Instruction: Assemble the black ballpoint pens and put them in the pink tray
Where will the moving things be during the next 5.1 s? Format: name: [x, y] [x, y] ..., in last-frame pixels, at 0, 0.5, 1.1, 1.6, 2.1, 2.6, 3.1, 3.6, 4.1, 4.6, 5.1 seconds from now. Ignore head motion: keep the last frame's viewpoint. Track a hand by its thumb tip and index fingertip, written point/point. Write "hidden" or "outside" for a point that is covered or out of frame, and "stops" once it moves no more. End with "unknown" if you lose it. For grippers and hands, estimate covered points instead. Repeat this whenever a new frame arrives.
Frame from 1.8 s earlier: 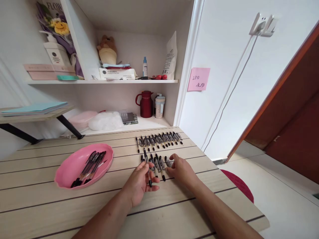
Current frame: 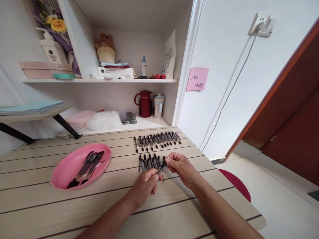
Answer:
black ballpoint pen: [159, 171] [159, 171] [157, 168] [149, 149] [148, 149] [146, 149] [136, 146] [84, 159] hidden hidden hidden
left hand: [160, 175]/[162, 181] [159, 175]/[163, 181] [158, 172]/[160, 178] [152, 152]/[153, 156] [150, 153]/[151, 155] [149, 152]/[151, 154] [140, 147]/[142, 146] [85, 163]/[86, 169] [123, 164]/[125, 163] [156, 168]/[159, 169] [150, 171]/[151, 174]
right hand: [167, 160]/[167, 161] [166, 159]/[167, 160] [164, 157]/[165, 159] [153, 137]/[150, 137] [151, 138]/[151, 140] [152, 138]/[149, 139] [154, 135]/[154, 139] [169, 153]/[169, 156] [170, 157]/[171, 161] [168, 157]/[169, 160] [167, 160]/[168, 158]

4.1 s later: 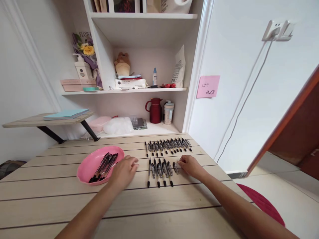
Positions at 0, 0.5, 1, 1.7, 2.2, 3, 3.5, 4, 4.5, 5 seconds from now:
black ballpoint pen: hidden hidden hidden [111, 156] [160, 154] [156, 157] [126, 143] [109, 166] hidden hidden
black ballpoint pen: [168, 172] [168, 172] [168, 172] [168, 172] [168, 172] [168, 172] [168, 172] [168, 169] [151, 170] [154, 168]
clear and black pen cap: [175, 168] [175, 168] [176, 165] [179, 160] [172, 140] [163, 146] [132, 137] [114, 158] hidden hidden
left hand: [136, 165]/[138, 165] [166, 172]/[169, 174] [160, 174]/[162, 177] [114, 160]/[111, 166] [158, 160]/[156, 160] [155, 160]/[152, 163] [125, 150]/[125, 147] [107, 164]/[105, 167] [155, 164]/[156, 169] [157, 169]/[159, 175]
right hand: [180, 163]/[181, 167] [179, 163]/[179, 166] [177, 166]/[178, 164] [180, 163]/[181, 165] [173, 140]/[173, 138] [161, 150]/[160, 147] [169, 158]/[175, 164] [173, 176]/[176, 182] [164, 172]/[165, 175] [180, 177]/[175, 171]

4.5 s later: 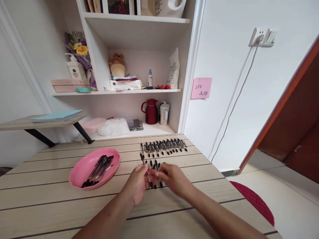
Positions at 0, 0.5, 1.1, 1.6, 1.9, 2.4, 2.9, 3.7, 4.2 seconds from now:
black ballpoint pen: [147, 171] [150, 170] [154, 171] [155, 170] [155, 169] [155, 169] [157, 170] stops
left hand: [151, 166]/[152, 170] [153, 170]/[155, 177] [156, 175]/[159, 182] [157, 175]/[159, 182] [156, 174]/[158, 180] [157, 174]/[158, 180] [157, 174]/[158, 181] [159, 175]/[159, 183] [159, 176]/[160, 183]
right hand: [160, 173]/[161, 176] [175, 178]/[171, 172] [161, 153]/[160, 153] [159, 158]/[158, 159] [158, 158]/[159, 161] [160, 158]/[157, 160] [162, 158]/[159, 160] stops

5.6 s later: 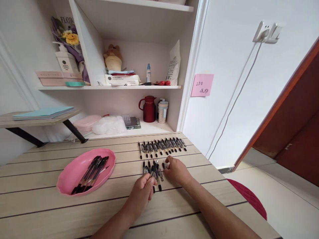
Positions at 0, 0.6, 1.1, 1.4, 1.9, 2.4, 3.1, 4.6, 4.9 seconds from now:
black ballpoint pen: [152, 174] [155, 174] [153, 172] [153, 171] [97, 160] hidden hidden hidden hidden
black ballpoint pen: [158, 177] [158, 177] [158, 177] [158, 177] [158, 177] [158, 177] [157, 169] [156, 174] [156, 173]
clear and black pen cap: [164, 167] [166, 155] [158, 162] [158, 162] [101, 152] hidden hidden hidden hidden
left hand: [155, 178]/[156, 186] [156, 182]/[157, 189] [155, 179]/[156, 185] [154, 178]/[157, 182] [97, 164]/[97, 171] [120, 161]/[121, 164] [150, 175]/[151, 178] [155, 181]/[157, 187] [155, 181]/[157, 187]
right hand: [167, 170]/[167, 164] [165, 156]/[165, 156] [155, 166]/[158, 168] [156, 165]/[157, 166] [164, 157]/[163, 162] [160, 168]/[168, 176] [161, 182]/[165, 186] [164, 159]/[163, 158] [163, 162]/[160, 159]

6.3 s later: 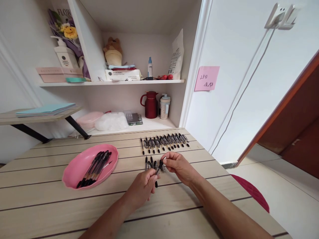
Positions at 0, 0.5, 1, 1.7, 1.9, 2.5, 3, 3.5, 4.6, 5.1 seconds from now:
black ballpoint pen: [158, 170] [157, 170] [155, 168] [152, 164] [152, 165] [154, 167] [153, 167] [98, 163] hidden hidden
black ballpoint pen: [154, 174] [154, 174] [154, 174] [154, 174] [154, 174] [154, 174] [154, 174] [154, 174] [153, 169] [144, 151]
clear and black pen cap: hidden hidden hidden [162, 161] [166, 153] [162, 158] [161, 160] [103, 155] hidden hidden
left hand: [159, 177]/[160, 183] [157, 176]/[159, 183] [153, 174]/[154, 180] [148, 171]/[149, 175] [149, 172]/[150, 176] [150, 174]/[152, 179] [150, 172]/[153, 175] [97, 161]/[95, 168] [151, 180]/[153, 174] [143, 164]/[145, 160]
right hand: [163, 161]/[164, 160] [163, 161]/[164, 160] [163, 161]/[164, 160] [165, 167]/[164, 160] [166, 157]/[166, 157] [161, 160]/[160, 158] [158, 162]/[158, 162] [162, 157]/[163, 160] [160, 175]/[159, 168] [166, 163]/[165, 162]

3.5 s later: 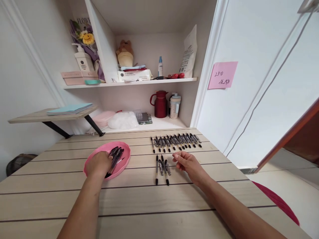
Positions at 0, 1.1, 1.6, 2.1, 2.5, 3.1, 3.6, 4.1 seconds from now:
black ballpoint pen: [165, 170] [164, 167] [156, 148] [173, 163] [173, 163] [173, 163] [173, 163] [171, 164]
left hand: [112, 156]/[110, 162] [162, 178]/[165, 172] [156, 161]/[157, 157] [169, 177]/[169, 177] [168, 177]/[169, 177] [167, 176]/[168, 175] [166, 177]/[167, 176] [163, 176]/[165, 176]
right hand: [174, 155]/[175, 158] [171, 173]/[170, 166] [178, 162]/[176, 160] [188, 147]/[187, 145] [184, 150]/[182, 146] [183, 150]/[182, 151] [182, 150]/[182, 152] [182, 153]/[180, 151]

